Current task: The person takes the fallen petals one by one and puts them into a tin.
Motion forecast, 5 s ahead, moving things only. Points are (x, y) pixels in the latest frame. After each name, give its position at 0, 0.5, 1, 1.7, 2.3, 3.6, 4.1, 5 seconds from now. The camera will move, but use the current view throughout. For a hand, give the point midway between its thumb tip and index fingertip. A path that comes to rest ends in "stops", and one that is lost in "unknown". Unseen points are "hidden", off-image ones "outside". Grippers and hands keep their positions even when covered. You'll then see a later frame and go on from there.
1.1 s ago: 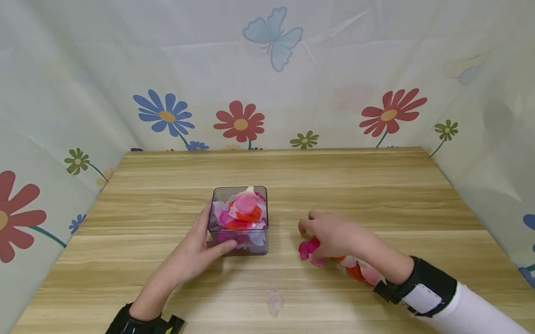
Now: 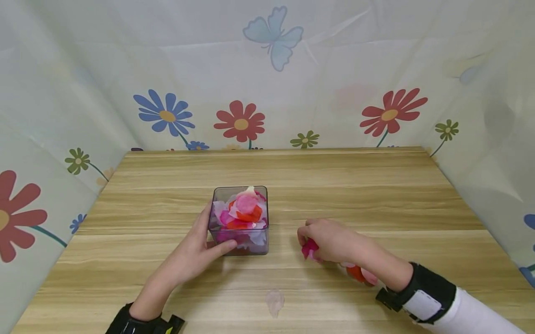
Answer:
bunch of magenta petals: (310, 249) (310, 247) (309, 231) (304, 204) (293, 201) (253, 200) (244, 210) (236, 220)
right hand: (312, 249) (313, 249) (307, 236) (299, 208) (288, 205) (250, 202) (243, 214) (241, 227)

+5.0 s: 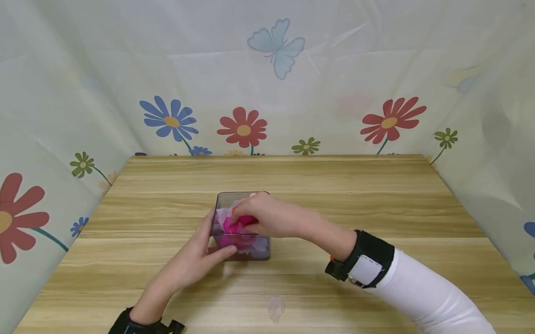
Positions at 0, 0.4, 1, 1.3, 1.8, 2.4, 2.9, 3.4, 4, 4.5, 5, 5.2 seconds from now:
bunch of pink, red and white petals: (341, 255) (341, 255) (341, 255) (341, 255) (341, 255) (341, 255) (341, 255) (337, 252) (336, 251) (336, 249) (335, 246) (335, 243)
right hand: (243, 230) (242, 224) (252, 211) (264, 205) (291, 195) (318, 216) (329, 240) (336, 248) (334, 249) (335, 248) (334, 244) (335, 242)

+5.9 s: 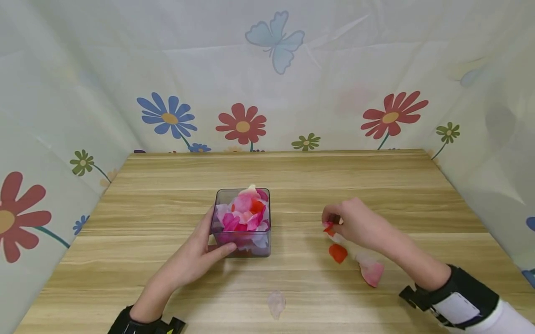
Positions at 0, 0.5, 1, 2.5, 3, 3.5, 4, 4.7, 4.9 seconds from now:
bunch of pink, red and white petals: (330, 229) (324, 218) (310, 208) (253, 199) (244, 207) (244, 209) (242, 213) stops
right hand: (330, 227) (322, 218) (308, 206) (257, 197) (248, 204) (246, 204) (252, 202) (265, 242) (268, 258)

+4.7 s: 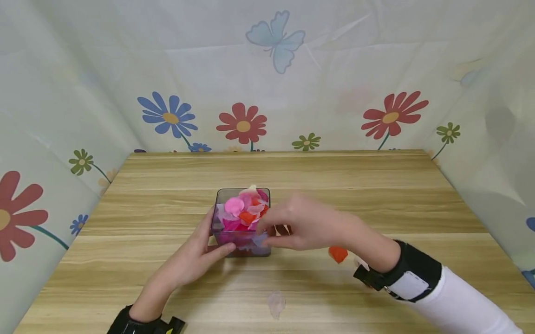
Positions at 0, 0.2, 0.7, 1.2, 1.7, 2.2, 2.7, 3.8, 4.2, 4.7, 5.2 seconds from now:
pale translucent petal: (276, 303) (276, 303) (276, 303) (276, 303) (276, 303) (278, 303) (277, 303) (262, 243) (255, 223) (246, 202) (241, 207)
right hand: (266, 241) (270, 258) (271, 277) (275, 293) (278, 299) (282, 300) (281, 295) (268, 243) (261, 226) (249, 205) (245, 206)

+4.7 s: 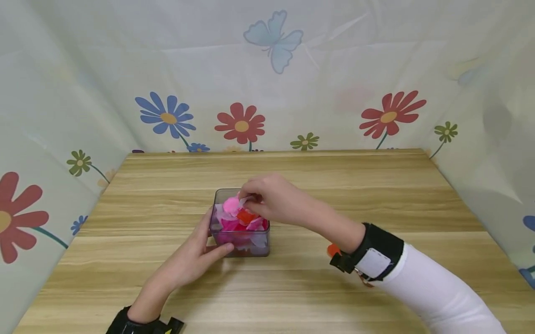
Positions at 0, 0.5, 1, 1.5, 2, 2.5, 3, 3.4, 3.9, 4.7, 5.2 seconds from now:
bunch of red and pale pink petals: (334, 250) (334, 250) (334, 250) (334, 250) (334, 250) (334, 250) (334, 250) (334, 250) (352, 263) stops
right hand: (247, 205) (243, 206) (249, 200) (271, 195) (290, 202) (310, 223) (331, 239) (343, 250) (351, 256) stops

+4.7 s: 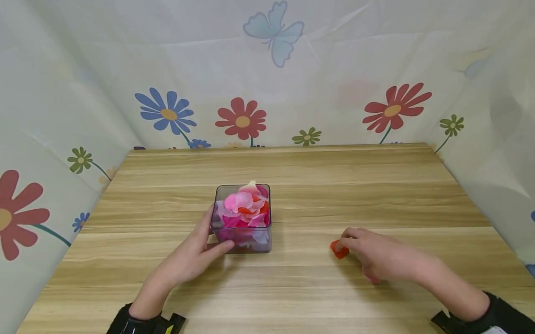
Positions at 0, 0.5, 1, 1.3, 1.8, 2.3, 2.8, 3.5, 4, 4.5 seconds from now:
bunch of red and pale pink petals: (355, 261) (354, 261) (353, 263) (354, 263) (353, 261) (345, 255) (342, 246) (332, 226) (321, 217) (307, 206)
right hand: (357, 258) (355, 256) (354, 259) (355, 261) (355, 260) (350, 253) (344, 247) (339, 231) (330, 221) (319, 213)

